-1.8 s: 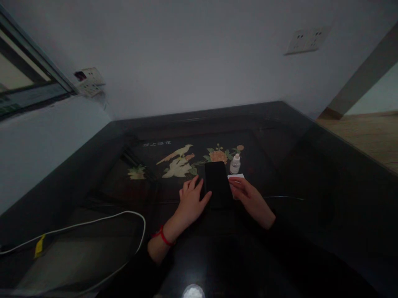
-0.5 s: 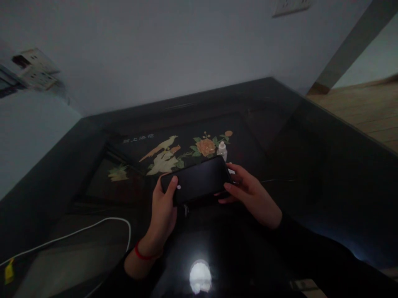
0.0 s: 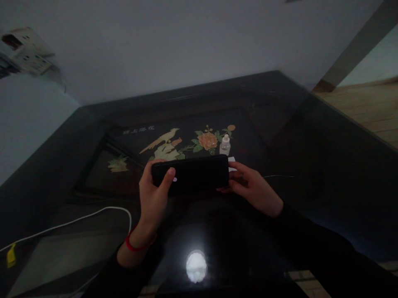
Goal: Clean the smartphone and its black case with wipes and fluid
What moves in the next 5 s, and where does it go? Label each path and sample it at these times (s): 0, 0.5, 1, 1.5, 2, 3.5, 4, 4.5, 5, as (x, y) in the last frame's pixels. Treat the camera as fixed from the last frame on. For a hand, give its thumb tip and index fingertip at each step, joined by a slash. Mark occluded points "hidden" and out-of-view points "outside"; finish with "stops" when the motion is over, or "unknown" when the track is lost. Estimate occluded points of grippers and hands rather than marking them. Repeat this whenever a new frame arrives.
black smartphone: (190, 175) (192, 177) (193, 177) (193, 179) (194, 180) (195, 177) (214, 201) (221, 219) (217, 213)
black phone case: (190, 175) (192, 177) (193, 177) (193, 179) (194, 180) (195, 178) (214, 202) (220, 219) (209, 212)
left hand: (172, 168)/(166, 165) (173, 169)/(167, 166) (169, 165)/(165, 169) (170, 164)/(167, 167) (173, 166)/(171, 162) (174, 165)/(172, 167) (208, 195)/(210, 188) (209, 190)/(238, 210) (208, 203)/(216, 185)
right hand: (225, 184)/(219, 166) (226, 190)/(220, 178) (227, 190)/(217, 176) (226, 191)/(217, 175) (227, 185)/(216, 175) (232, 170)/(225, 158) (231, 170)/(223, 162) (230, 171)/(215, 170) (231, 188)/(217, 173)

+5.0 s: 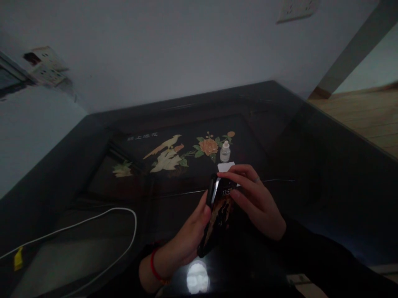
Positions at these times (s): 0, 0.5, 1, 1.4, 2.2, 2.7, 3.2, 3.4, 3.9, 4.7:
black smartphone: (219, 214) (220, 197) (203, 192) (195, 188) (191, 181) (196, 178) (199, 176) (200, 176) (204, 177) (210, 182)
black phone case: (211, 213) (200, 192) (169, 172) (166, 170) (170, 169) (179, 174) (184, 178) (185, 178) (185, 179) (179, 175)
left hand: (210, 204)/(217, 188) (202, 197)/(192, 176) (168, 173)/(155, 159) (162, 173)/(153, 158) (158, 166)/(156, 157) (167, 174)/(164, 167) (172, 179)/(163, 167) (172, 179)/(164, 167) (175, 174)/(175, 160) (226, 152)/(223, 149)
right hand: (231, 190)/(218, 176) (213, 202)/(221, 175) (194, 186)/(192, 167) (181, 180)/(177, 164) (177, 168)/(178, 158) unknown

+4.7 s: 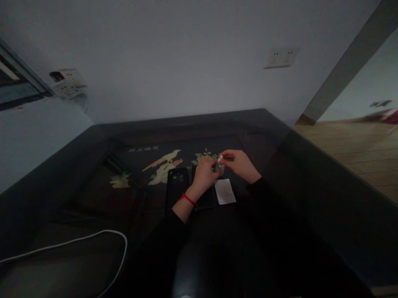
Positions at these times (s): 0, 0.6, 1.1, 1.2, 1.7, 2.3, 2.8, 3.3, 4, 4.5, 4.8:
white dropper cap: (221, 158) (221, 160) (221, 157) (221, 157) (223, 154) (231, 176) (235, 145) (220, 158) stops
left hand: (222, 169)/(219, 166) (222, 170)/(220, 164) (222, 169)/(220, 164) (222, 170)/(220, 164) (222, 169)/(220, 163) (222, 170)/(219, 163) (222, 170)/(219, 163) (222, 169)/(219, 163) (223, 170)/(219, 163) (212, 164)/(207, 149) (171, 181)/(167, 170)
right hand: (216, 159)/(217, 155) (220, 161)/(217, 158) (221, 156)/(220, 155) (221, 155)/(220, 156) (222, 151)/(221, 151) (231, 176)/(230, 177) (236, 144)/(235, 144) (217, 154)/(218, 151) (224, 156)/(232, 160) (223, 194)/(233, 190) (225, 189)/(226, 182)

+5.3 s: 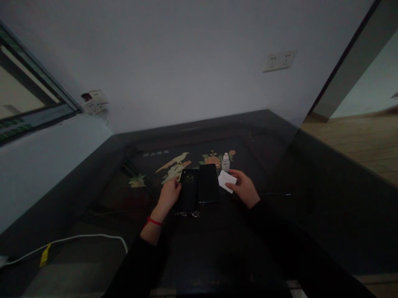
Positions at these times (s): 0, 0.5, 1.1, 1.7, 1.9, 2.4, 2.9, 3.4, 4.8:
black phone case: (188, 190) (186, 188) (202, 197) (207, 196) (212, 202) (217, 207) (219, 218) (218, 213) (215, 210)
white folded wipe: (228, 181) (221, 181) (230, 177) (234, 173) (233, 173) (236, 178) (218, 194) (213, 202) (221, 187)
left hand: (183, 183)/(180, 178) (182, 178)/(179, 173) (198, 186)/(202, 182) (201, 188)/(215, 191) (207, 192)/(217, 194) (212, 196)/(226, 198) (211, 197)/(230, 209) (208, 196)/(226, 201) (206, 195)/(228, 204)
right hand: (226, 178)/(226, 173) (217, 177)/(219, 173) (234, 171)/(230, 173) (234, 171)/(231, 173) (234, 171)/(231, 172) (236, 179)/(227, 169) (224, 200)/(214, 191) (224, 205)/(214, 198) (228, 195)/(219, 185)

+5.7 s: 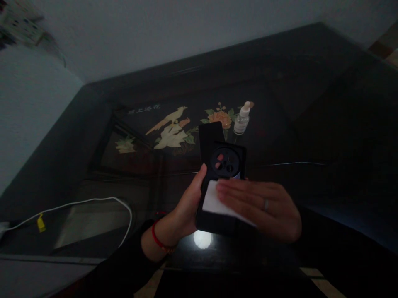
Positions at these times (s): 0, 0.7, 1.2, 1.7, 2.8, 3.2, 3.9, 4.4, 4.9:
black phone case: (222, 189) (222, 185) (217, 182) (214, 181) (206, 174) (228, 200) (222, 195) (220, 191) (217, 185)
white folded wipe: (220, 200) (219, 194) (212, 216) (226, 181) (220, 193) (241, 160) (235, 160) (239, 154) (236, 162)
left hand: (207, 167)/(239, 176) (206, 163)/(240, 172) (201, 161)/(229, 169) (199, 160)/(220, 158) (189, 155)/(219, 155) (214, 172)/(248, 187) (203, 170)/(236, 174) (204, 168)/(227, 165) (200, 166)/(226, 164)
right hand: (240, 209)/(220, 198) (237, 206)/(219, 196) (235, 220)/(216, 212) (242, 197)/(224, 184) (238, 206)/(220, 197) (255, 172)/(241, 159) (248, 171)/(231, 164) (248, 166)/(234, 158) (249, 172)/(234, 163)

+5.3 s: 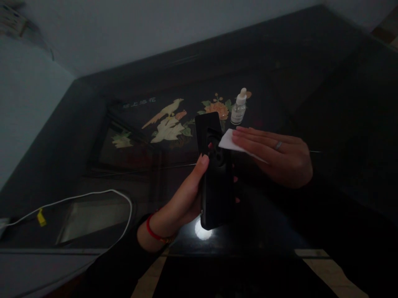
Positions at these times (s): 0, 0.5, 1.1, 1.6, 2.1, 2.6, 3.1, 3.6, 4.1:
black phone case: (217, 180) (215, 183) (206, 180) (197, 168) (194, 166) (183, 155) (181, 158) (203, 170) (219, 177)
white folded wipe: (233, 142) (223, 149) (222, 164) (214, 184) (215, 180) (211, 192) (208, 204) (227, 184) (246, 163)
left hand: (205, 157)/(222, 155) (209, 159)/(214, 149) (202, 159)/(208, 141) (187, 144)/(213, 145) (172, 139)/(212, 154) (166, 149)/(194, 138) (167, 156)/(171, 129) (203, 180)/(198, 134) (224, 190)/(213, 139)
right hand: (243, 153)/(229, 142) (238, 159)/(221, 154) (240, 171)/(222, 168) (234, 187)/(215, 183) (231, 193)/(213, 188) (229, 199)/(212, 195) (228, 207)/(210, 204) (226, 179)/(214, 181) (247, 154)/(239, 160)

